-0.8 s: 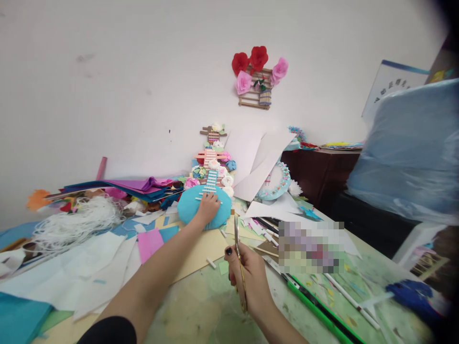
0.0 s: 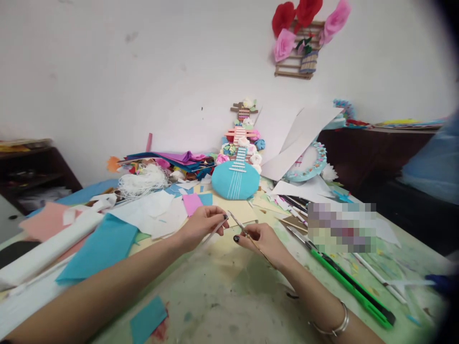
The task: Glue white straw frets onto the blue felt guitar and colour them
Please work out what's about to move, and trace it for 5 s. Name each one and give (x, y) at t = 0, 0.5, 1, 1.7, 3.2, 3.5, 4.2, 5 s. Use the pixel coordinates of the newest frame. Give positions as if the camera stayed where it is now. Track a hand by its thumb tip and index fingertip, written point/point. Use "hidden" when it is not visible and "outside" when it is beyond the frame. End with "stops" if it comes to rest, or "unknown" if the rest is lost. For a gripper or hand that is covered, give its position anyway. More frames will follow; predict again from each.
blue felt guitar: (236, 178) (236, 178) (236, 178) (236, 178) hidden (237, 166) (214, 262) (206, 293)
gold-handled scissors: (249, 238) (247, 240) (247, 240) (248, 239) (270, 225) stops
white straw piece: (214, 230) (216, 234) (217, 237) (215, 239) hidden hidden outside (206, 279)
left hand: (229, 215)/(227, 219) (233, 222)/(232, 225) stops
right hand: (236, 238)/(246, 246) (233, 240)/(248, 250) (234, 241)/(252, 248) (233, 239)/(260, 246) unknown

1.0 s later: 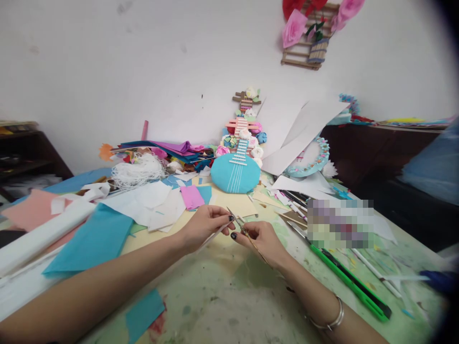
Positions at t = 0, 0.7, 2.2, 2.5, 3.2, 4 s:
blue felt guitar: (236, 171) (236, 171) hidden (238, 159) (215, 258) (206, 289)
gold-handled scissors: (247, 235) (248, 234) (270, 220) stops
white straw piece: (217, 231) (215, 234) hidden hidden outside (206, 275)

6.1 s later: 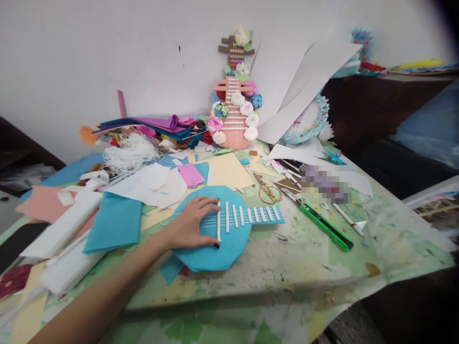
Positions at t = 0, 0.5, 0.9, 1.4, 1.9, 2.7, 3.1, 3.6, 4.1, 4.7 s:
white straw piece: (219, 223) (218, 221) (210, 218) (209, 229) (209, 229) (209, 231) (207, 230) (201, 228) (199, 227) (196, 225)
blue hot glue gun: hidden hidden (270, 225) (268, 218) (268, 217) (269, 217) (272, 219) (270, 225) (262, 217) (263, 223)
left hand: (220, 246)/(221, 213) (220, 245)/(220, 210) (208, 248)/(207, 202) (201, 268)/(204, 211) (203, 268)/(203, 218) (203, 269)/(202, 222) (201, 270)/(201, 222) (187, 271)/(196, 219) (179, 274)/(196, 218) (178, 271)/(192, 216)

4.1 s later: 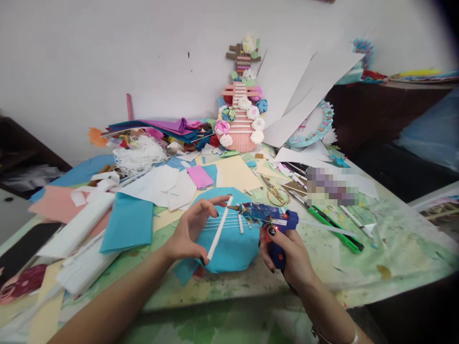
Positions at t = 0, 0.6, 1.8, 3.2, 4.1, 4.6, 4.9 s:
white straw piece: (219, 227) (217, 225) (215, 216) (215, 221) (215, 228) (220, 237) (223, 238)
blue hot glue gun: (270, 220) (269, 226) (265, 249) (257, 243) (261, 228) (267, 231) (273, 227)
left hand: (204, 272)/(215, 218) (205, 269)/(212, 217) (203, 255)/(208, 213) (195, 260)/(207, 214) (194, 264)/(214, 220) (194, 284)/(216, 225) (199, 286)/(215, 225)
right hand: (269, 229)/(263, 243) (269, 238)/(268, 255) (265, 265)/(266, 275) (262, 260)/(255, 276) (261, 239)/(251, 254) (266, 241)/(255, 257) (272, 238)/(261, 252)

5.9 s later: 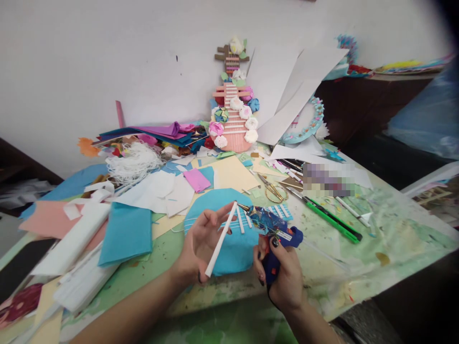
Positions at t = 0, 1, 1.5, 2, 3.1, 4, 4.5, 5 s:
white straw piece: (221, 240) (221, 239) (221, 236) (219, 232) stops
blue hot glue gun: (273, 227) (277, 230) (276, 239) (277, 266) (270, 269) (268, 273) (271, 274) (272, 275)
left hand: (198, 285)/(214, 227) (198, 282)/(214, 227) (195, 283)/(213, 226) (201, 274)/(212, 224) (204, 271)/(213, 223) (203, 269)/(212, 223) stops
right hand: (271, 239)/(264, 256) (272, 242)/(262, 256) (269, 252)/(267, 272) (270, 284)/(263, 309) (266, 290)/(256, 305) (265, 296)/(254, 311) (266, 296)/(260, 319) (268, 300)/(262, 316)

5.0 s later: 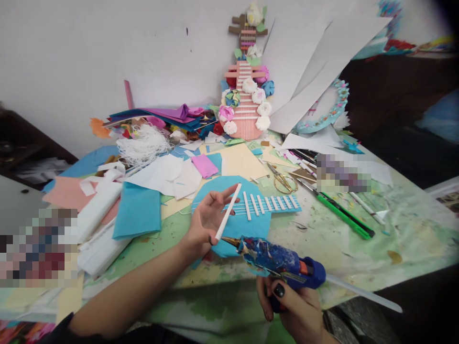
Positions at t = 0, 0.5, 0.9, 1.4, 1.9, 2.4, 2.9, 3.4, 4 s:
white straw piece: (228, 212) (234, 208) (237, 207) stops
blue hot glue gun: (280, 262) (328, 237) (356, 236) stops
left hand: (213, 247)/(220, 205) (236, 236)/(221, 203) (241, 226)/(229, 203) (239, 226)/(230, 203) (240, 229)/(233, 203) stops
right hand: (276, 285)/(267, 298) (318, 248)/(303, 257) (348, 244)/(337, 250) stops

